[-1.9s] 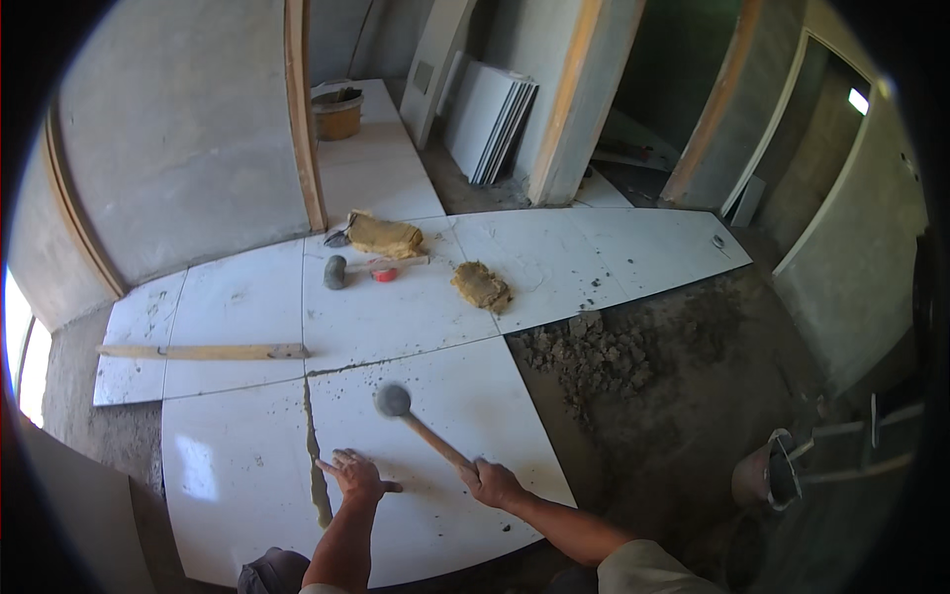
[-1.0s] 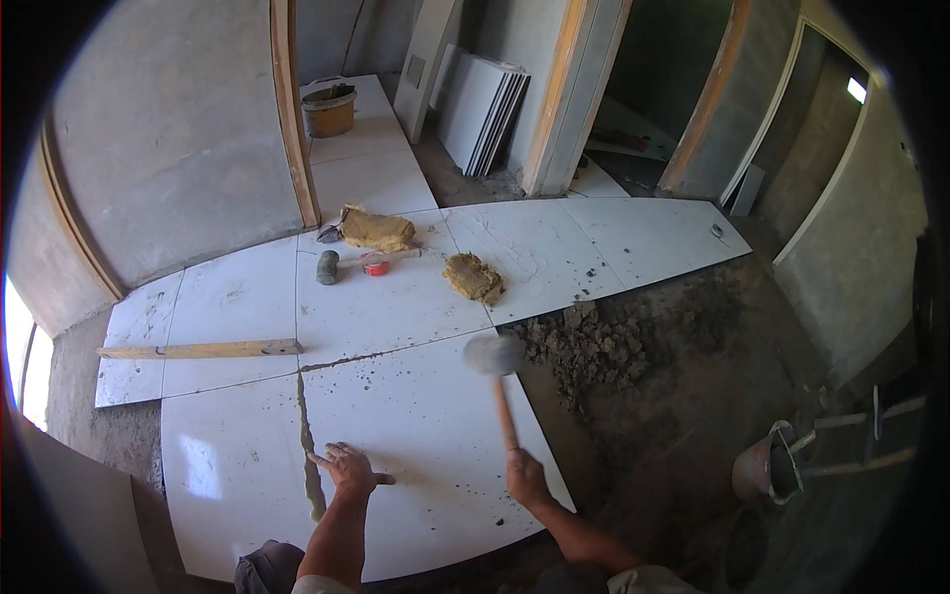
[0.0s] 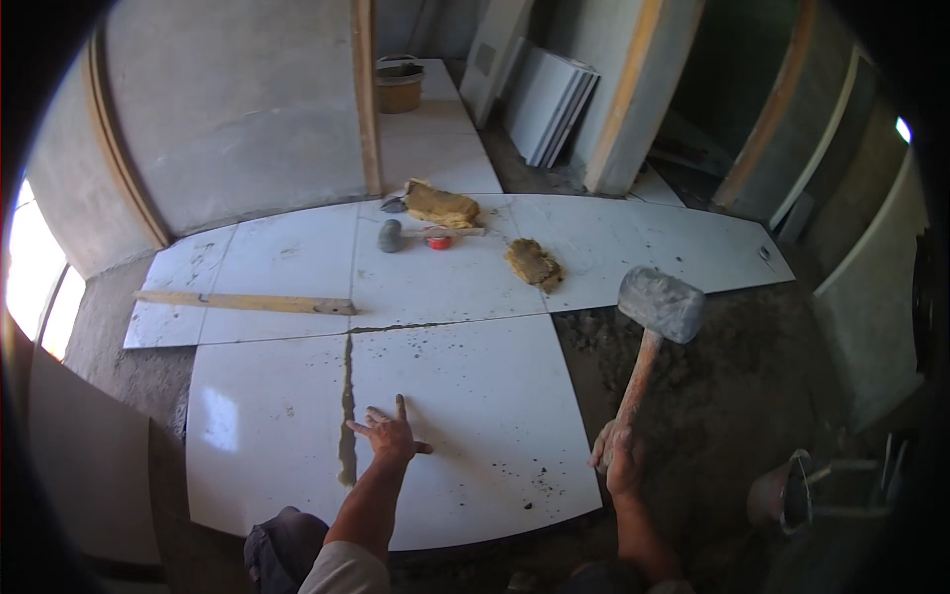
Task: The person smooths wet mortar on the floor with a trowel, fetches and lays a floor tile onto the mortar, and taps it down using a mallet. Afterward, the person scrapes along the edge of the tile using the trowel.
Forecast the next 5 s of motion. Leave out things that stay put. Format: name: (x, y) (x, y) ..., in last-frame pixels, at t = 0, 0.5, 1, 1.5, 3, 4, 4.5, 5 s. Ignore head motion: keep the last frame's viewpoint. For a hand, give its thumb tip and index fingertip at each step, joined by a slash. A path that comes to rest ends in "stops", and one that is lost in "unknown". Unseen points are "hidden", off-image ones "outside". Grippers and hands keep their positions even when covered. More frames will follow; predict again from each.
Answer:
rubber mallet with a large grey head and wooden handle: (646, 352) (563, 375) (583, 467) (627, 551) hidden hidden hidden hidden
left hand: (433, 453)/(394, 399) (432, 451)/(393, 393) (426, 455)/(391, 399) (444, 474)/(404, 429) (378, 493)/(353, 460) (432, 493)/(405, 464) (432, 491)/(403, 449) (436, 486)/(406, 436)
right hand: (633, 430)/(608, 441) (564, 434)/(554, 456) (584, 526)/(575, 539) (583, 586)/(581, 590) (598, 489)/(606, 493) (596, 533)/(617, 524) (605, 531)/(621, 528) (612, 536)/(621, 535)

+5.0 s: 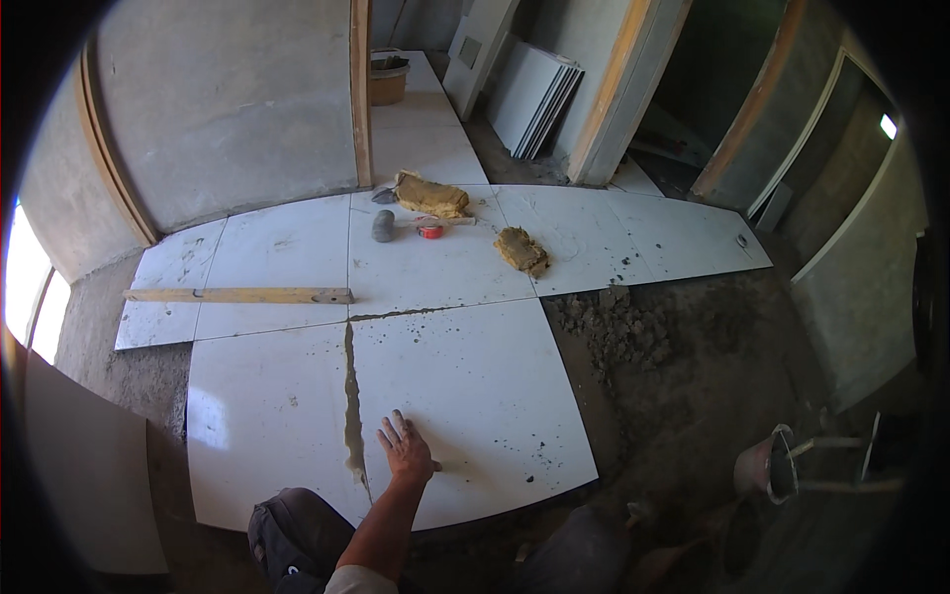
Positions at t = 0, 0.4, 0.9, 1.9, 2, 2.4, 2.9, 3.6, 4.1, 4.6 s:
rubber mallet with a large grey head and wooden handle: hidden (652, 484) (589, 402) (606, 346) (538, 377) (585, 373) (681, 350) (610, 360) (601, 357) (614, 351)
right hand: (609, 507)/(618, 506) (624, 505)/(628, 506) (587, 466)/(588, 473) (581, 405)/(560, 418) (546, 420)/(542, 448) (590, 431)/(577, 453) (645, 417)/(620, 430) (596, 412)/(577, 430) stops

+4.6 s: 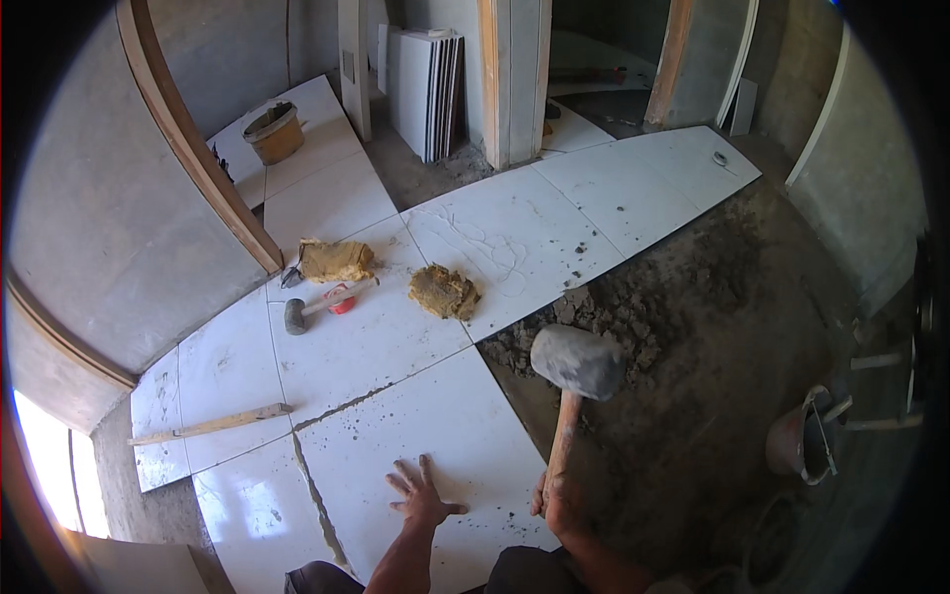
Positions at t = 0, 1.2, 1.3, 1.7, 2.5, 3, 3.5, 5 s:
rubber mallet with a large grey head and wooden handle: (570, 401) (481, 418) (481, 409) (623, 374) (448, 372) (388, 437) (361, 447) (374, 447)
right hand: (551, 481)/(539, 498) (507, 476)/(514, 495) (513, 479)/(514, 499) (583, 488)/(554, 478) (484, 496)/(482, 502) (411, 490)/(421, 511) (388, 487)/(414, 498) (406, 490)/(431, 494)

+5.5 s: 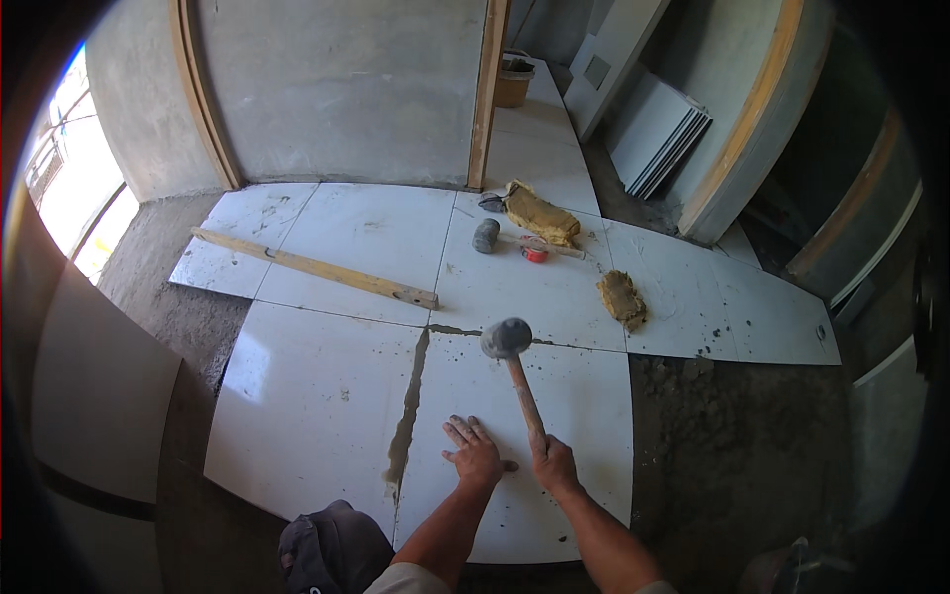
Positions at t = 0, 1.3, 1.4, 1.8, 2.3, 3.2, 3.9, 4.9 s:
rubber mallet with a large grey head and wooden handle: (517, 371) (556, 432) (557, 431) (555, 431) (545, 423) (381, 372) (481, 472) hidden
left hand: (515, 468)/(468, 418) (418, 343)/(399, 321) (417, 343)/(399, 321) (404, 364)/(382, 334) (368, 405)/(325, 361) (368, 407)/(327, 364) (362, 405)/(327, 358) (435, 510)/(435, 508)
right hand: (527, 431)/(539, 446) (533, 494)/(555, 512) (532, 494)/(553, 514) (532, 493)/(553, 512) (533, 485)/(554, 493) (371, 421)/(383, 435) (511, 547)/(539, 554) outside

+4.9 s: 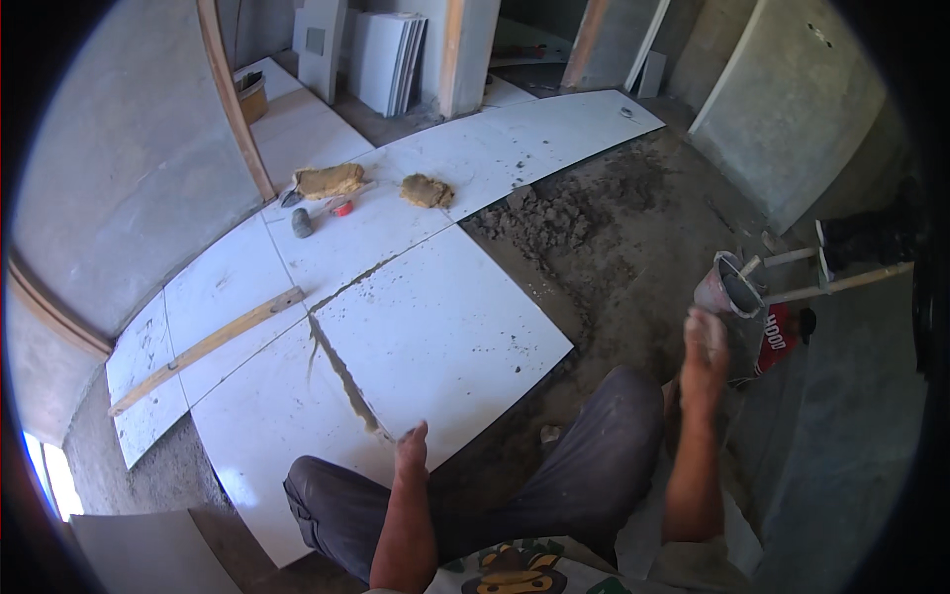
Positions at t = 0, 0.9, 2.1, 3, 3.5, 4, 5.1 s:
left hand: (416, 420)/(418, 424) (456, 421)/(454, 427) (466, 429)/(463, 429) (450, 462)/(466, 471) (482, 569)/outside (540, 498)/(539, 531) (438, 512)/(433, 523)
right hand: (690, 328)/(689, 320) (524, 387)/(533, 389) (645, 382)/(657, 379) (579, 374)/(590, 362) (587, 454)/(594, 444) (642, 547)/(640, 523) (633, 562)/(626, 552)

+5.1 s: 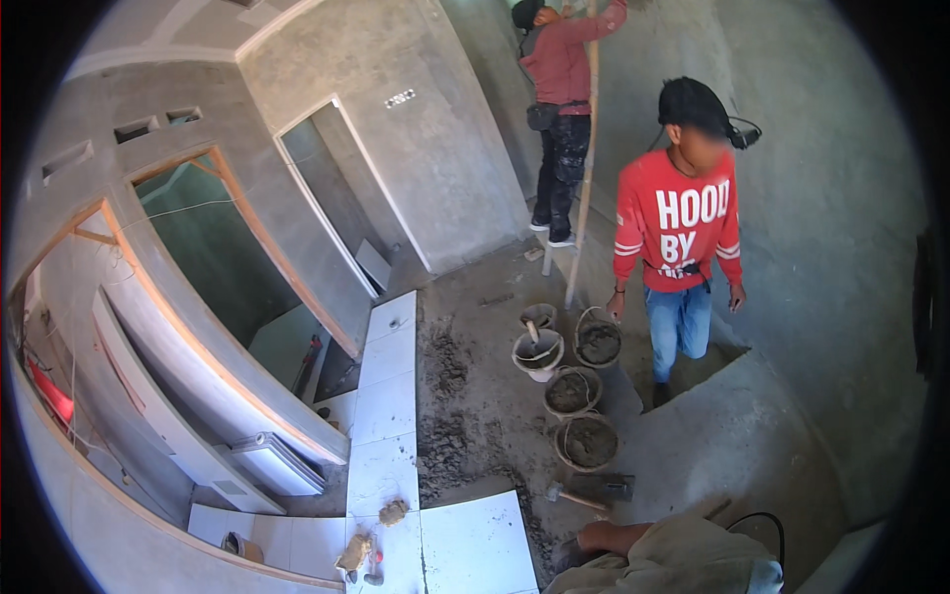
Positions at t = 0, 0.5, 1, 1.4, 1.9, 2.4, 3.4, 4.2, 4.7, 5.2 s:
left hand: outside outside (556, 591)/(558, 592) (584, 549)/(584, 550) (554, 571)/(552, 570) (490, 539)/(481, 548) (508, 483)/(501, 494) (509, 495)/(506, 504) (538, 576)/(537, 582) outside
right hand: (584, 548)/(588, 544) (677, 530)/(684, 526) (644, 520)/(641, 517) (631, 525)/(628, 529) (643, 513)/(645, 518) unknown

